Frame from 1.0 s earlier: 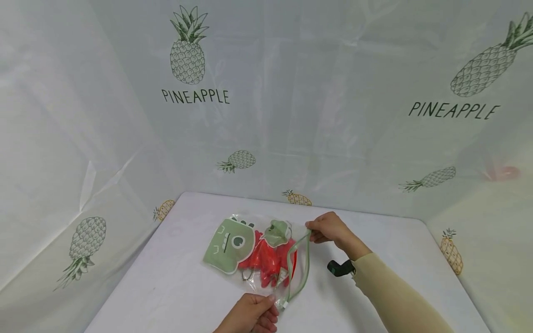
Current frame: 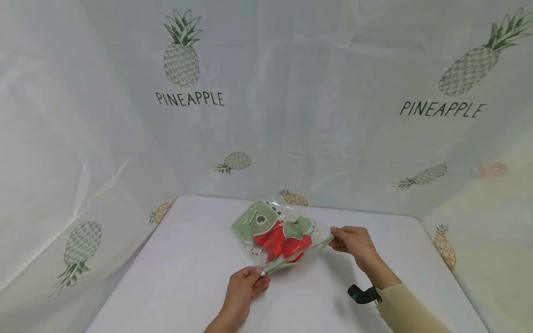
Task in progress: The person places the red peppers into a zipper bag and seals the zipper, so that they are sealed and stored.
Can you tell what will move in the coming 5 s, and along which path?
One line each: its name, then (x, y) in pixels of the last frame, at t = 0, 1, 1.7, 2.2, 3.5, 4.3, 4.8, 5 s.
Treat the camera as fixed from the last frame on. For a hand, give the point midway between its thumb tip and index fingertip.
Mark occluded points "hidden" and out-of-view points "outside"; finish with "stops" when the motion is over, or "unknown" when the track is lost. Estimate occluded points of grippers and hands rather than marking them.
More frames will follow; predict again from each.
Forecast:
left hand: (264, 273) (250, 270) (247, 275) (251, 277) (255, 278) (255, 281) (252, 279) (251, 279)
right hand: (333, 236) (332, 272) (333, 272) (334, 270) (257, 278) (253, 280) (256, 278) (257, 278)

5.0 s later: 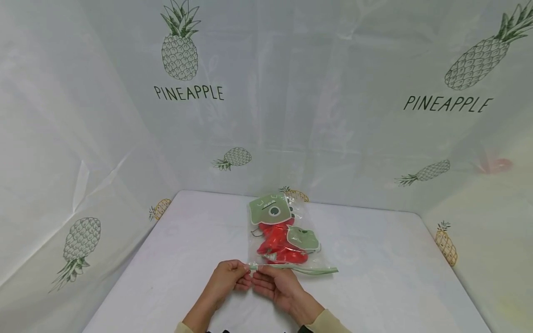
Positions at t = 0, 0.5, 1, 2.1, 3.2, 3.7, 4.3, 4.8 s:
left hand: (251, 275) (248, 272) (245, 271) (244, 269) (236, 266) stops
right hand: (257, 274) (260, 272) (262, 271) (268, 270) (284, 270) (294, 272) (304, 275) (308, 276)

